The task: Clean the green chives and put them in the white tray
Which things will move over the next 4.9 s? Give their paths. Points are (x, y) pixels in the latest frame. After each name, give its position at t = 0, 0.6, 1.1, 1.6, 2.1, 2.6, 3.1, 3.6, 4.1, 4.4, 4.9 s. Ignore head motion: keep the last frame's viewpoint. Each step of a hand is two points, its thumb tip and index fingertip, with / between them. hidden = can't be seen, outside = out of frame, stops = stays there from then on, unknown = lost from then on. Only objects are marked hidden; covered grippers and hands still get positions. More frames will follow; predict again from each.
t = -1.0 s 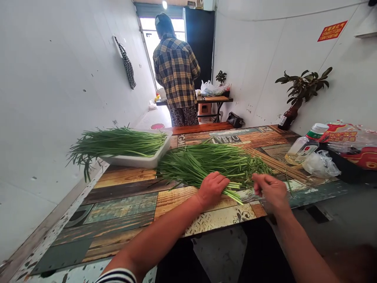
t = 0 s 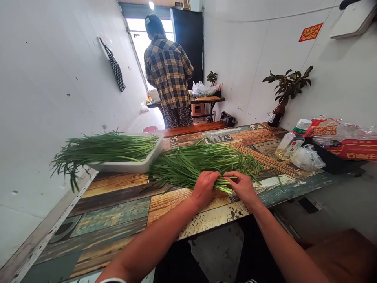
bunch of green chives: (197, 176) (195, 174) (195, 173) (196, 173) (195, 173) (197, 176) (184, 157) (124, 128) (83, 117) (56, 109) (113, 145)
left hand: (222, 184)/(221, 178) (211, 179)/(218, 176) (211, 180)/(217, 175) (217, 180)/(219, 179) (213, 180)/(219, 179) (223, 187)/(222, 180) (190, 149)/(192, 151) (81, 88)/(88, 93) unknown
right hand: (224, 178)/(223, 177) (225, 176)/(224, 180) (229, 174)/(227, 174) (223, 176)/(222, 174) (247, 161)/(243, 172) (231, 164)/(232, 178) (203, 164)/(201, 155) stops

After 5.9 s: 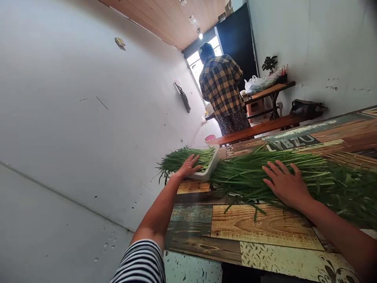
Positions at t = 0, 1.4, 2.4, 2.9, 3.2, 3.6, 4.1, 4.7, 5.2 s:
bunch of green chives: hidden (254, 182) (261, 192) stops
left hand: (200, 166)/(198, 156) (289, 194)/(290, 183) (302, 205)/(300, 206) (302, 207)/(303, 207) (299, 203)/(300, 203) (297, 202)/(300, 196) (294, 202)/(299, 203) (298, 207)/(301, 207) (303, 208)/(303, 208)
right hand: (266, 178)/(262, 168) (323, 185)/(317, 182) (324, 208)/(320, 197) (320, 205)/(324, 214) (319, 183)/(333, 182) (314, 207)/(312, 206) (340, 211)/(343, 214) (313, 213)/(309, 211) (322, 203)/(326, 208)

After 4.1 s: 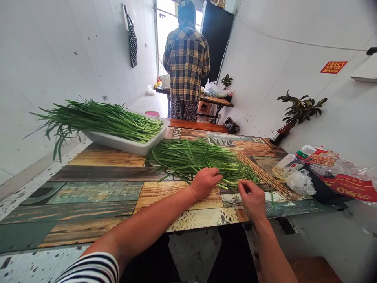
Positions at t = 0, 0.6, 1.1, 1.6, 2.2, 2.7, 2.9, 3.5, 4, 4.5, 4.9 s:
left hand: (218, 178)/(220, 179) (218, 182)/(219, 182) (222, 182)/(221, 183) (219, 178)/(218, 179) (221, 177)/(222, 174) (221, 178)/(219, 178) (217, 175)/(217, 176) (222, 179)/(217, 180) (218, 178)/(218, 178) (220, 182)/(218, 180) (212, 171)/(215, 172)
right hand: (238, 183)/(238, 185) (226, 185)/(223, 184) (233, 179)/(232, 183) (238, 171)/(238, 170) (236, 180)/(237, 179) (231, 181)/(228, 179) (241, 176)/(240, 172) (227, 180)/(223, 187) (246, 171)/(247, 179) (233, 168)/(232, 168) (236, 187)/(236, 186)

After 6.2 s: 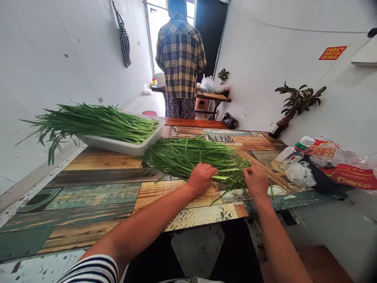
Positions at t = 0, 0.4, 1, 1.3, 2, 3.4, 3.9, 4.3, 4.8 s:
left hand: (216, 172)/(215, 174) (217, 173)/(215, 174) (216, 172)/(215, 174) (217, 173)/(217, 173) (212, 171)/(218, 165) (215, 178)/(219, 176) stops
right hand: (244, 168)/(245, 170) (222, 171)/(222, 173) (231, 168)/(231, 172) (234, 169)/(232, 170) (234, 179)/(231, 177) (228, 173)/(228, 175) (239, 169)/(236, 168) (241, 170)/(240, 169) (240, 168)/(239, 171)

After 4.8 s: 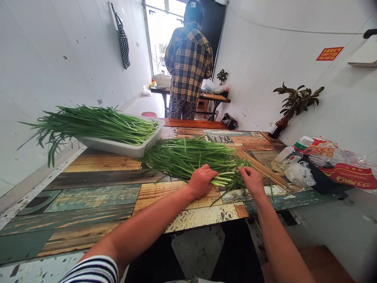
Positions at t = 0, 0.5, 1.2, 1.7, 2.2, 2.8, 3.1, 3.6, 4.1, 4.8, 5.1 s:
left hand: (215, 179)/(217, 178) (213, 178)/(217, 172) (217, 178)/(219, 176) (213, 178)/(216, 176) (216, 177)/(219, 175) (214, 174)/(218, 168) (219, 178)/(221, 171) (218, 176)/(219, 174) (219, 177)/(219, 175) (217, 176)/(216, 172) (214, 176)/(216, 172)
right hand: (239, 168)/(238, 172) (234, 164)/(232, 164) (224, 178)/(224, 178) (235, 172)/(234, 167) (232, 170)/(229, 171) (231, 168)/(230, 168) (232, 173)/(230, 175) (235, 171)/(233, 169) (226, 176)/(223, 177) (235, 161)/(233, 160) (240, 163)/(237, 160)

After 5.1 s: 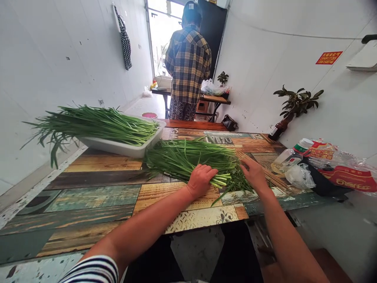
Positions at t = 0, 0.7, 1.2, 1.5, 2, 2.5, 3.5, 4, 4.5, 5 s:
right hand: (240, 165)/(237, 162) (242, 165)/(239, 165) (236, 168)/(231, 167) (228, 174)/(225, 170) (238, 168)/(238, 171) (226, 175)/(222, 174) (235, 162)/(233, 163) (234, 175)/(232, 176) (236, 173)/(233, 169) (227, 175)/(223, 175)

